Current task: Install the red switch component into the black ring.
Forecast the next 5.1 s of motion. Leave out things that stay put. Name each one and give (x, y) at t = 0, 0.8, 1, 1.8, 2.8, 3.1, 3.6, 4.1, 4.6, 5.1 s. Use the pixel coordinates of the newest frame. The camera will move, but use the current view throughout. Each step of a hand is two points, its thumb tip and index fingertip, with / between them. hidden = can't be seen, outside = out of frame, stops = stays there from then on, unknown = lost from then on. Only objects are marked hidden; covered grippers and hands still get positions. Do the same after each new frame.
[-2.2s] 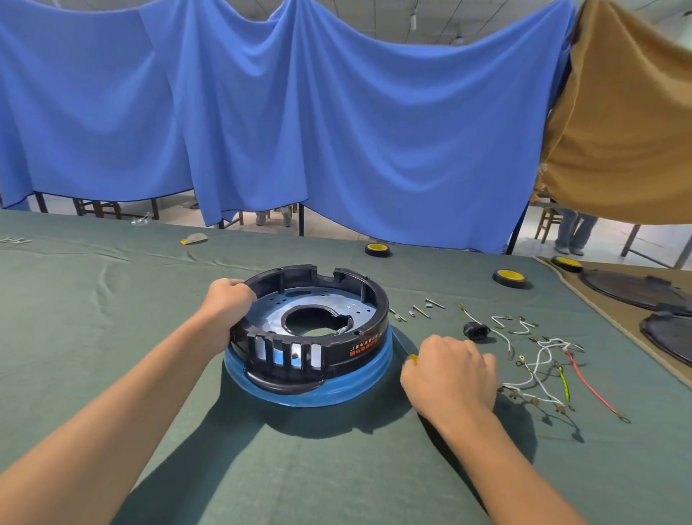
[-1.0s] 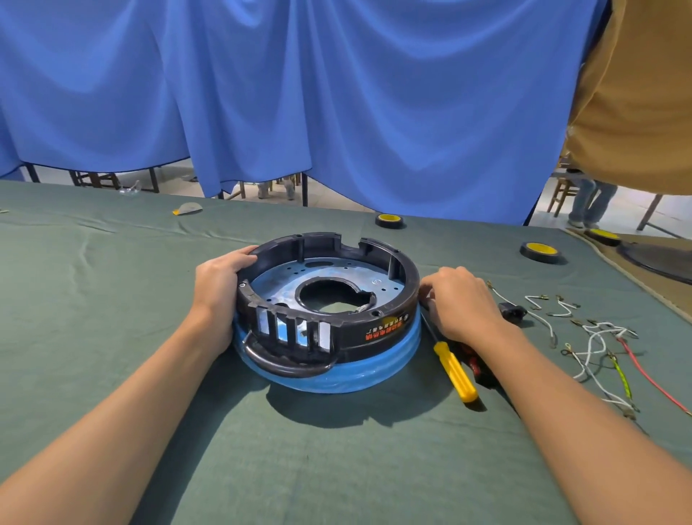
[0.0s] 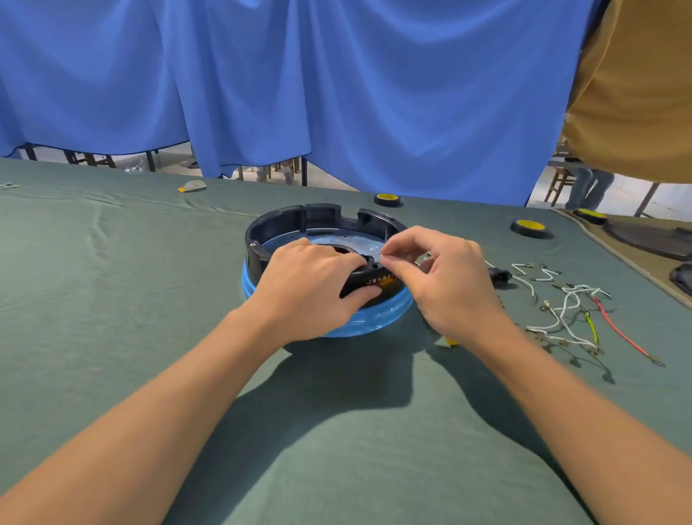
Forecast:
black ring and blue metal pan assembly: (327, 265) (327, 268) (326, 268) (330, 263) (346, 241) (343, 240) (340, 236) (334, 236) stops
yellow-handled screwdriver: (449, 341) (449, 341) (449, 341) (439, 318) (533, 276) (538, 281) (546, 289) stops
left hand: (383, 281)/(364, 268) (381, 274)/(366, 260) (382, 273)/(369, 259) (382, 277)/(369, 254) (391, 254)/(378, 256) (384, 254)/(372, 245) (378, 252)/(368, 245) (381, 284)/(366, 249) (374, 298)/(363, 250) (373, 256)/(365, 242)
right hand: (384, 257)/(379, 256) (382, 259)/(370, 259) (379, 258)/(370, 258) (433, 272)/(432, 267) (531, 274)/(523, 272) (532, 259)/(528, 263) (419, 246)/(416, 248) (427, 244)/(425, 252) (407, 259)/(406, 251) (402, 264)/(400, 255)

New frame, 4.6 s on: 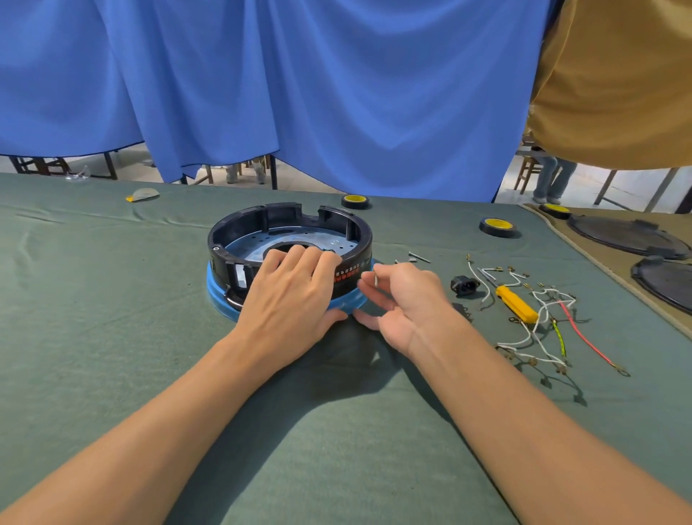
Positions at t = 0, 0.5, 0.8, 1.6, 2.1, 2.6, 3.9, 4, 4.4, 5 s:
black ring and blue metal pan assembly: (291, 258) (288, 256) (289, 258) (284, 263) (284, 269) (287, 269) (263, 196) (264, 198) (316, 282) (315, 316)
long silver screw: (375, 279) (371, 283) (372, 284) (373, 284) (367, 288) (370, 294) (363, 96) (353, 49) (319, 59) (312, 172)
left hand: (337, 319)/(323, 268) (334, 274)/(324, 259) (337, 293)/(330, 253) (305, 309)/(319, 254) (326, 307)/(324, 258) (348, 304)/(325, 263) (280, 168)/(225, 104) (257, 133)/(215, 89) (249, 200)/(182, 224) (244, 230)/(257, 268)
right hand: (370, 276)/(369, 267) (365, 281)/(362, 272) (364, 285)/(364, 276) (365, 286)/(366, 275) (359, 283)/(360, 275) (361, 293)/(361, 284) (347, 71)/(353, 58) (335, 22)/(343, 4) (298, 34)/(299, 12) (293, 218)/(288, 217)

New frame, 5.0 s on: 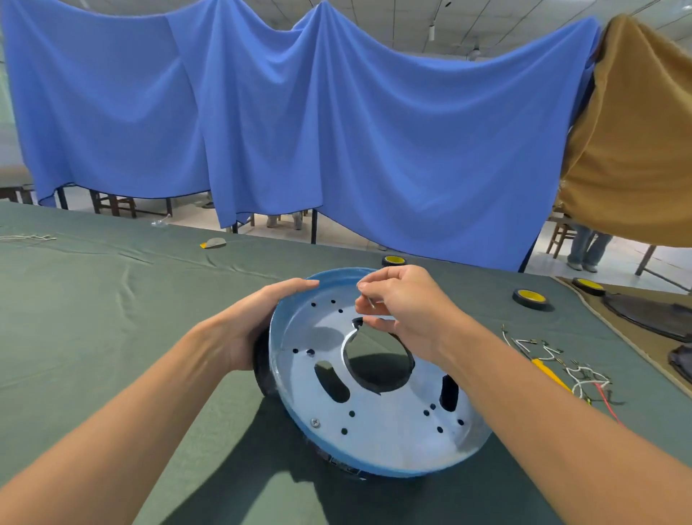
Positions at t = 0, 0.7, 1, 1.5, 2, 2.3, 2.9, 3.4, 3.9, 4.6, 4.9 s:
black ring and blue metal pan assembly: (373, 371) (396, 371) (396, 372) (400, 371) stops
long silver screw: (381, 254) (364, 296) (356, 296) (351, 298) (350, 299) (352, 300) (351, 300) (350, 304) hidden hidden hidden
left hand: (323, 294)/(327, 324) (352, 279)/(363, 311) (345, 283)/(359, 315) (348, 314)/(344, 323) (350, 313)/(342, 322) (351, 308)/(342, 321) (348, 276)/(362, 313) (348, 282)/(359, 314) (348, 306)/(345, 321) (335, 324)/(331, 326) (343, 317)/(336, 323)
right hand: (360, 287)/(358, 287) (363, 279)/(360, 284) (358, 281)/(356, 284) (355, 285)/(354, 289) (359, 287)/(349, 292) (358, 281)/(352, 289) (359, 285)/(351, 289) (356, 300)/(348, 305) (341, 297)/(362, 309) (349, 297)/(346, 303) (355, 292)/(350, 299)

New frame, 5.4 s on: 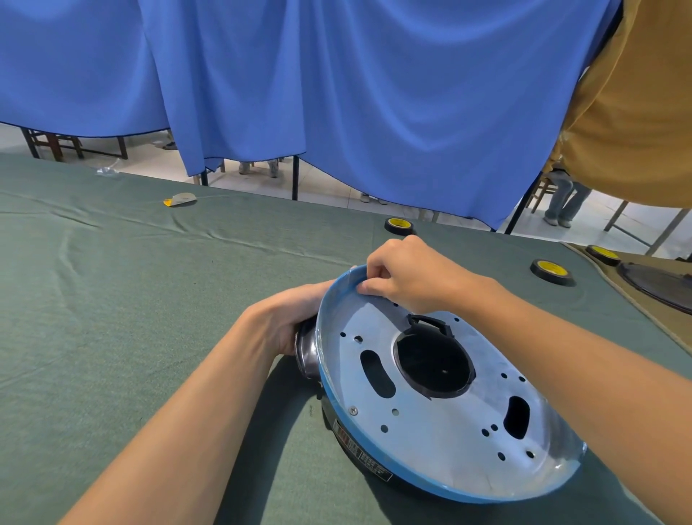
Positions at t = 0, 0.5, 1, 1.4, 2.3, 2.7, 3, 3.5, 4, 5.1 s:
black ring and blue metal pan assembly: (438, 379) (433, 375) (432, 375) (437, 379) (433, 376) (432, 375) (432, 374) (435, 375) (436, 374) (450, 369)
left hand: (369, 293)/(368, 319) (362, 303)/(362, 319) (359, 304)/(359, 319) (364, 301)/(363, 320) (363, 296)/(364, 314) (361, 300)/(362, 315) (346, 314)/(348, 323) (352, 311)/(354, 321) (352, 311)/(357, 319) (358, 298)/(359, 313)
right hand: (355, 283)/(375, 294) (356, 284)/(364, 294) (364, 288)/(363, 293) (362, 289)/(364, 297) (359, 284)/(363, 296) (359, 282)/(362, 295) (358, 283)/(362, 295) (349, 280)/(360, 282) (354, 283)/(359, 273) (356, 283)/(350, 282)

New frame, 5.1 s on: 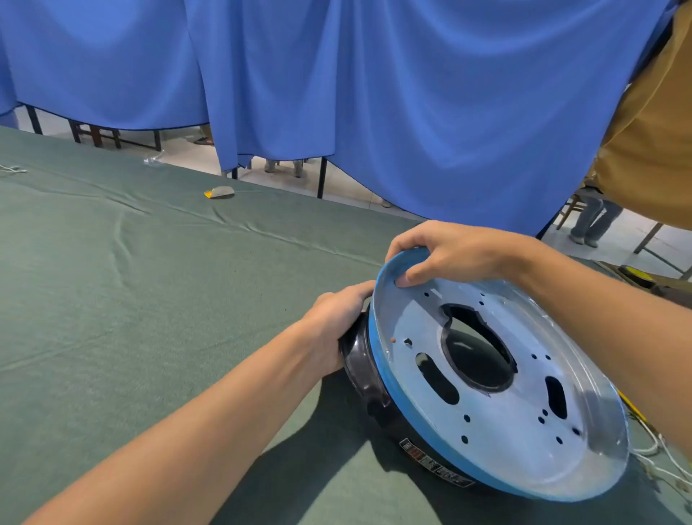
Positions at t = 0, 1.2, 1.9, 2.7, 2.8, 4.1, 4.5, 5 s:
left hand: (394, 296)/(393, 311) (391, 296)/(392, 302) (390, 287)/(393, 287) (384, 301)/(382, 301) (380, 306)/(375, 306) (386, 265)/(390, 317) stops
right hand: (394, 281)/(389, 280) (398, 277)/(394, 276) (408, 270)/(405, 265) (385, 282)/(381, 271) (376, 283)/(376, 271) (390, 279)/(376, 289) (385, 276)/(380, 287) (381, 288)/(378, 289)

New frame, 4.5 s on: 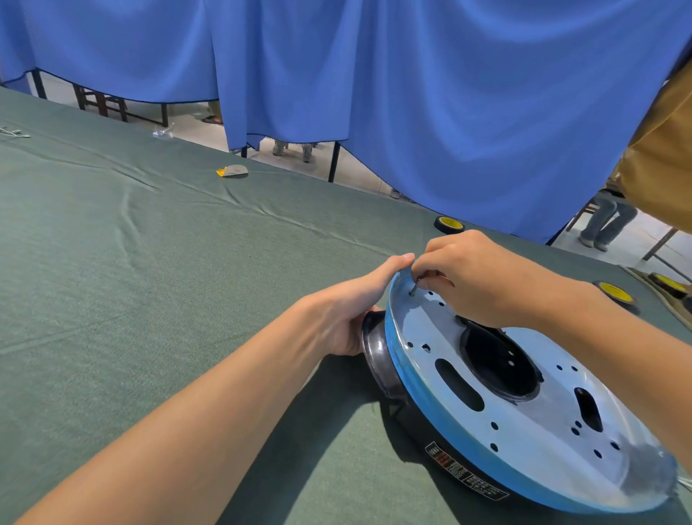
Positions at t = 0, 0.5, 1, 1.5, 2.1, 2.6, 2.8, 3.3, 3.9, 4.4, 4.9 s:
black ring and blue metal pan assembly: (510, 388) (510, 385) (507, 383) (504, 384) (502, 386) (492, 374) (478, 371) (462, 364) (452, 358) (455, 380) (535, 462)
yellow-handled screwdriver: outside outside outside outside outside outside outside outside outside outside (622, 281)
left hand: (419, 260)/(421, 317) (419, 260)/(418, 319) (417, 258)/(419, 315) (413, 268)/(407, 313) (420, 266)/(411, 317) (419, 270)/(413, 313) (414, 274)/(406, 316) (423, 297)/(404, 315) (417, 290)/(399, 316) (414, 307)/(394, 325) (471, 332)/(452, 360)
right hand: (418, 273)/(411, 284) (413, 286)/(409, 286) (406, 278)/(412, 295) (409, 293)/(413, 299) (407, 285)/(414, 294) (478, 256)/(510, 303) (611, 282)/(620, 328) (621, 369)/(617, 372) (638, 392)/(674, 408) (655, 300)/(658, 324) (568, 262)/(584, 256)

